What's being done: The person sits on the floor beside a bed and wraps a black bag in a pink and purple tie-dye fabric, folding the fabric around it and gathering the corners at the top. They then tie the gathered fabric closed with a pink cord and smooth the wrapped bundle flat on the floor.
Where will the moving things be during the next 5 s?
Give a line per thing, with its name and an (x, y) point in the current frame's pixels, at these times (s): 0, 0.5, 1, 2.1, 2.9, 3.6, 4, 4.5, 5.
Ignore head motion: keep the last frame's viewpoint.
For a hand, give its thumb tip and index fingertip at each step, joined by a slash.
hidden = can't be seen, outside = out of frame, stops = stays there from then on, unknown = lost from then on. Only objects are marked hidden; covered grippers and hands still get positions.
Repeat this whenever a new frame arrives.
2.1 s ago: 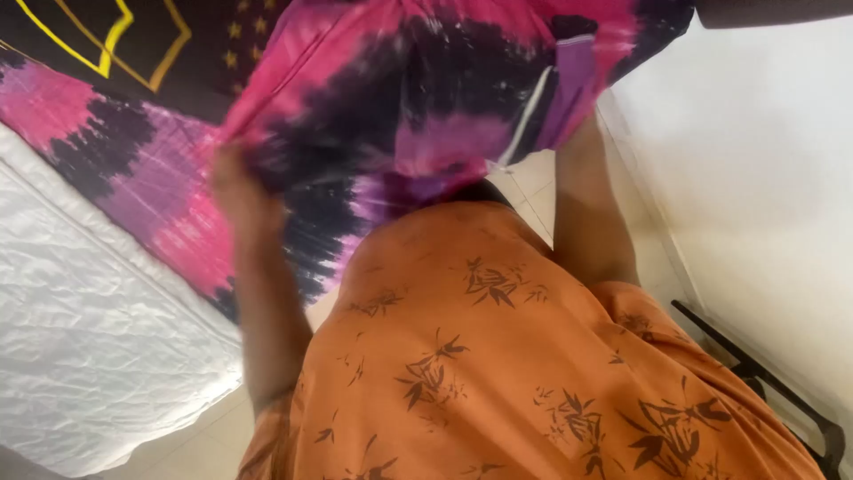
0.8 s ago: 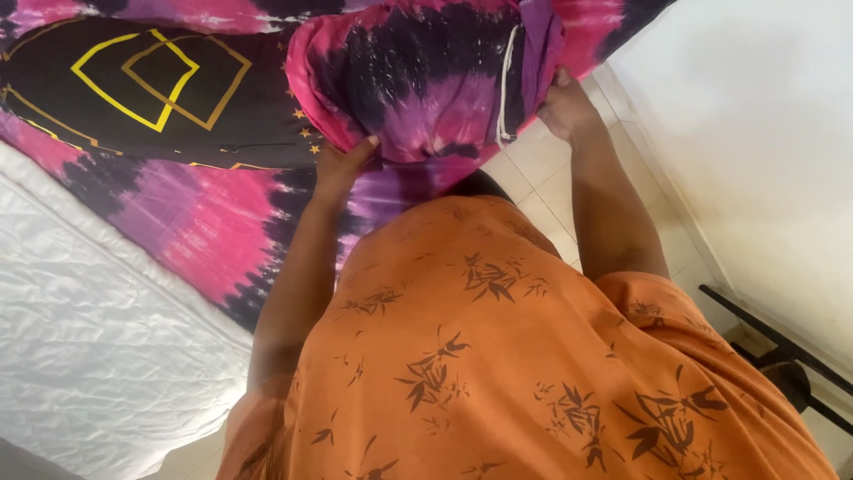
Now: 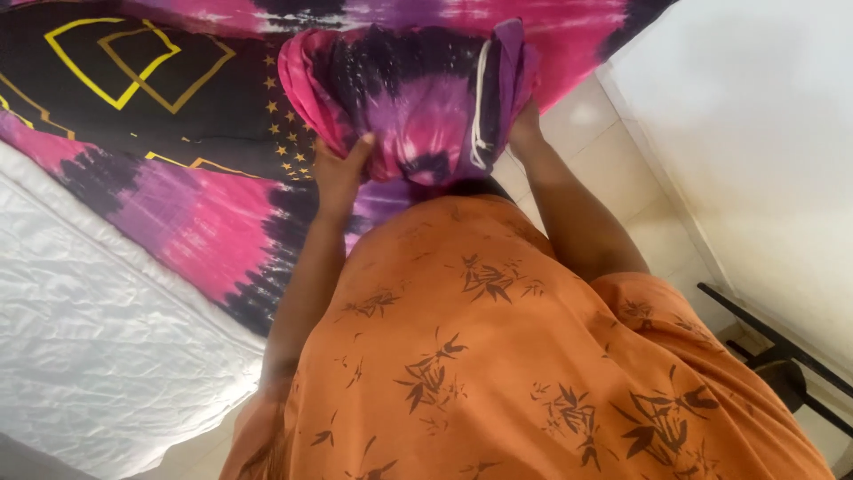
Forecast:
black bolster pillow with gold pattern: (227, 104) (176, 92) (207, 99) (232, 107) (230, 108) (225, 113) (215, 122) (216, 121) (224, 100)
pink and purple tie-dye cover with drawstring: (411, 104) (383, 102) (398, 100) (415, 103) (405, 115) (406, 118) (395, 120) (403, 112) (407, 106)
left hand: (363, 131)/(343, 127) (256, 129)/(241, 109) (309, 103)/(264, 76) (435, 95)/(420, 69) (455, 87)/(451, 78) (372, 76)/(372, 80) (414, 70)/(401, 70) (381, 63)/(370, 64) (415, 76)/(391, 85)
right hand: (506, 89)/(506, 80) (547, 58)/(537, 60) (529, 83)/(540, 67) (509, 76)/(500, 77) (502, 98)/(525, 93) (512, 80)/(513, 64) (471, 97)/(471, 71) (514, 108)/(507, 84) (497, 90)/(486, 84)

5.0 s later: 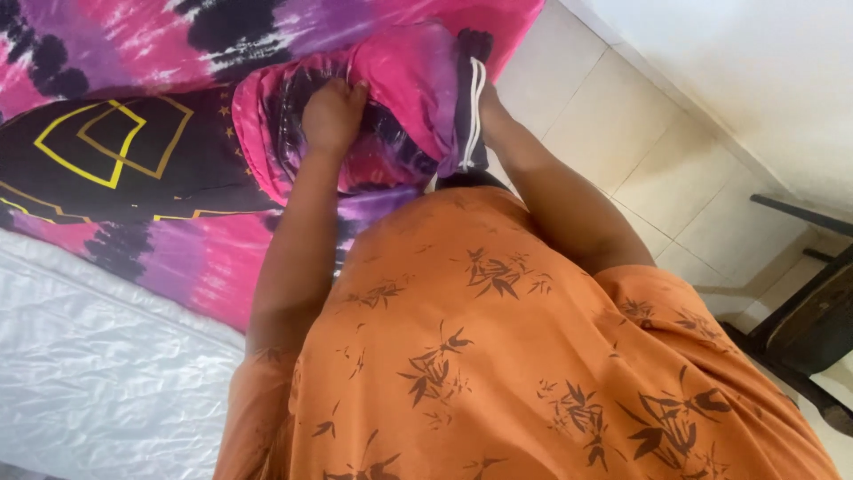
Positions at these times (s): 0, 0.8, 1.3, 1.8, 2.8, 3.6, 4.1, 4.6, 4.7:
black bolster pillow with gold pattern: (189, 153) (181, 143) (186, 134) (179, 136) (158, 94) (161, 91) stops
pink and purple tie-dye cover with drawstring: (367, 113) (364, 94) (366, 93) (352, 84) (341, 81) (344, 78) (345, 76) (344, 70) (345, 69)
left hand: (364, 83)/(344, 97) (361, 99)/(343, 119) (339, 114)/(332, 122) (330, 100)/(334, 108) (386, 131)/(346, 109) (381, 127)/(376, 125) (312, 125)/(305, 133) (367, 96)/(324, 77) (370, 97)/(338, 84)
right hand: (453, 73)/(442, 69) (465, 56)/(464, 58) (476, 53)/(475, 48) (447, 80)/(474, 34) (453, 71)/(436, 94) (460, 66)/(449, 82) (472, 49)/(455, 56) (420, 95)/(443, 95) (411, 103)/(432, 97)

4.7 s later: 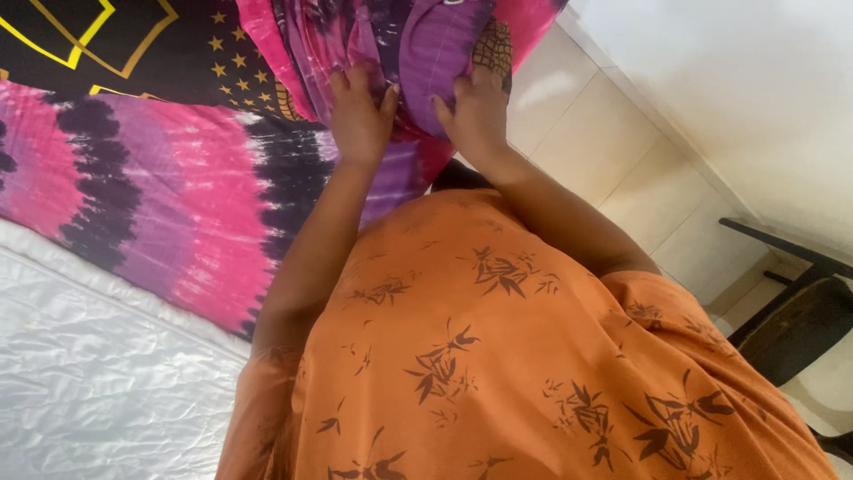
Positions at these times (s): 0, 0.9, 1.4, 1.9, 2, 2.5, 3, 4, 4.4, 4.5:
black bolster pillow with gold pattern: (187, 48) (189, 33) (191, 48) (187, 45) (189, 41) (173, 37) (188, 33) (203, 9) stops
pink and purple tie-dye cover with drawstring: (373, 56) (377, 46) (376, 57) (374, 58) (373, 59) (367, 68) (391, 56) (380, 60) stops
left hand: (394, 87)/(364, 70) (404, 89)/(388, 65) (407, 88)/(379, 77) (405, 101)/(365, 102) (408, 100)/(372, 100) (306, 116)/(305, 123) (334, 37)/(332, 53) (415, 110)/(358, 73) (368, 101)/(356, 90) (324, 97)/(307, 86)
right hand: (433, 98)/(455, 94) (463, 56)/(444, 48) (483, 83)/(491, 65) (465, 71)/(467, 62) (465, 71)/(463, 60) (486, 73)/(473, 71) (479, 93)/(489, 52) (462, 58)/(450, 57) (466, 63)/(455, 58) (468, 71)/(464, 61)

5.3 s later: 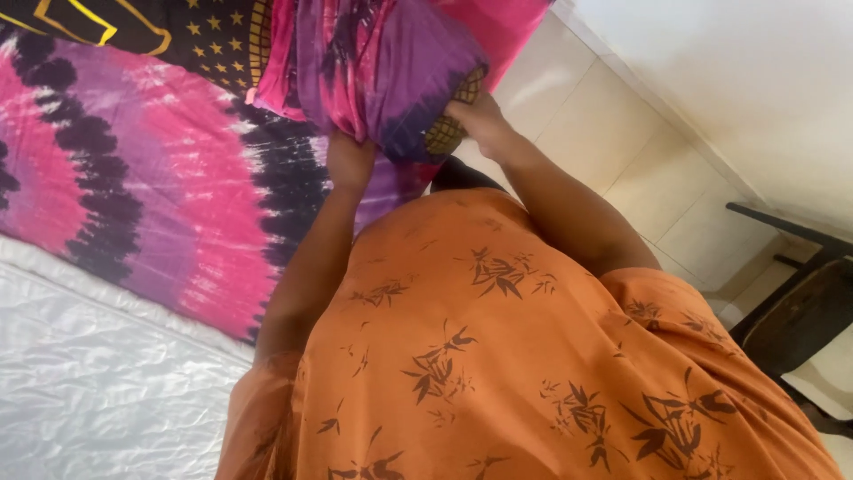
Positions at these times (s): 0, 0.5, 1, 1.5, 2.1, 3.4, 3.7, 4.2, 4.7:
black bolster pillow with gold pattern: (200, 35) (201, 33) (182, 47) (140, 46) (156, 33) (169, 35) (169, 43) (166, 26) (148, 35)
pink and purple tie-dye cover with drawstring: (371, 73) (357, 71) (349, 82) (307, 81) (319, 57) (326, 62) (338, 71) (341, 68) (325, 75)
left hand: (375, 134)/(359, 129) (311, 124)/(293, 123) (340, 145)/(307, 130) (314, 113)/(304, 95) (344, 64)/(331, 50) (317, 97)/(304, 89) (320, 98)/(302, 87) (297, 79)/(290, 78) (339, 139)/(310, 129)
right hand: (442, 103)/(445, 88) (479, 69)/(470, 68) (421, 126)/(437, 96) (439, 62)/(441, 68) (423, 99)/(442, 51) (393, 113)/(396, 106) (475, 80)/(480, 79) (439, 114)/(458, 76) (442, 75)/(429, 81)

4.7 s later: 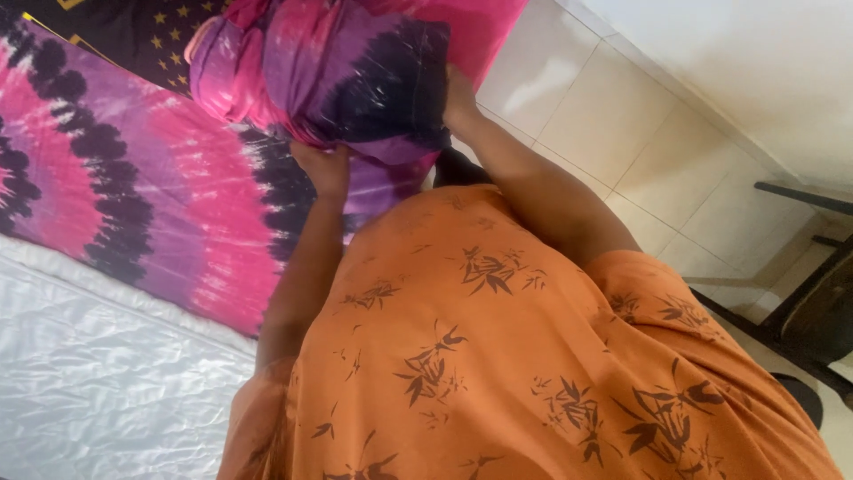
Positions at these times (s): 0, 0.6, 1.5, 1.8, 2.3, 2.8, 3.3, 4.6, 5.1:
black bolster pillow with gold pattern: (153, 37) (162, 46) (180, 63) (191, 79) (217, 110) (142, 169) (195, 217) (198, 198) (186, 217)
pink and purple tie-dye cover with drawstring: (327, 73) (340, 77) (371, 111) (374, 92) (415, 94) (371, 118) (388, 122) (391, 71) (393, 94)
left hand: (342, 138)/(313, 128) (320, 157)/(307, 145) (290, 87)/(270, 84) (294, 159)/(288, 164) (345, 110)/(339, 117) (181, 190)/(186, 185) (267, 185)/(264, 195) (251, 153)/(260, 157) (219, 171)/(232, 180)
right hand: (442, 71)/(430, 77) (459, 51)/(464, 48) (449, 120)/(447, 107) (485, 79)/(480, 71) (514, 90)/(514, 82) (548, 16)/(555, 18) (534, 33)/(530, 23) outside (579, 16)/(576, 13)

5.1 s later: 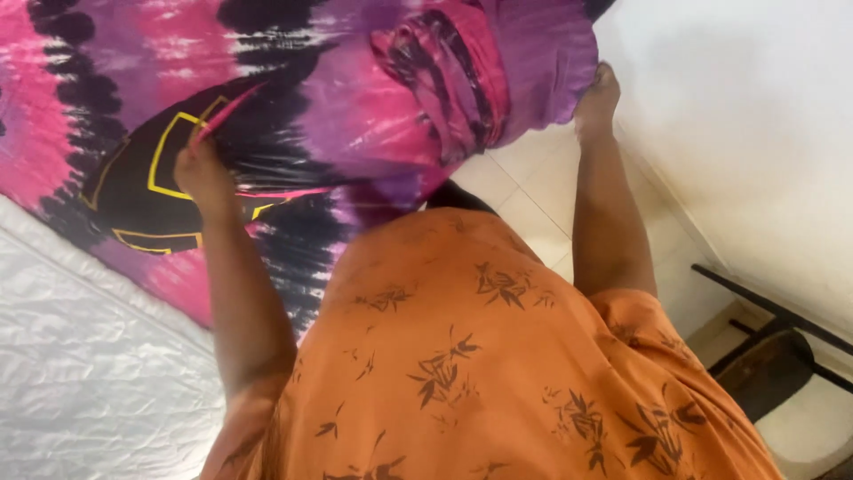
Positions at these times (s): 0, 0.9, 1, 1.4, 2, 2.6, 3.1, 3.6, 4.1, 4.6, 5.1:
black bolster pillow with gold pattern: (160, 173) (186, 176) (190, 174) (128, 187) (208, 147) (197, 131) (154, 130) (174, 150) (147, 162) (112, 155) (179, 110)
pink and purple tie-dye cover with drawstring: (407, 96) (417, 115) (425, 112) (383, 85) (423, 94) (413, 85) (397, 88) (410, 105) (408, 98) (388, 82) (430, 66)
left hand: (207, 132)/(217, 144) (302, 100)/(273, 97) (319, 96)/(284, 93) (203, 26)/(217, 26) (345, 192)/(331, 200) (319, 127)/(327, 134) (245, 83)/(262, 83) (230, 177)/(238, 190) (236, 89)/(232, 99) (182, 31)/(201, 35) (294, 182)/(290, 182)
right hand: (584, 68)/(581, 64) (532, 102)/(557, 74) (523, 103)/(553, 75) (546, 70)/(537, 67) (523, 78)/(548, 65) (514, 59)/(541, 30) (547, 65)/(543, 60) (584, 72)/(595, 70) (569, 35)/(575, 41) (552, 32)/(548, 27) (547, 62)/(557, 49)

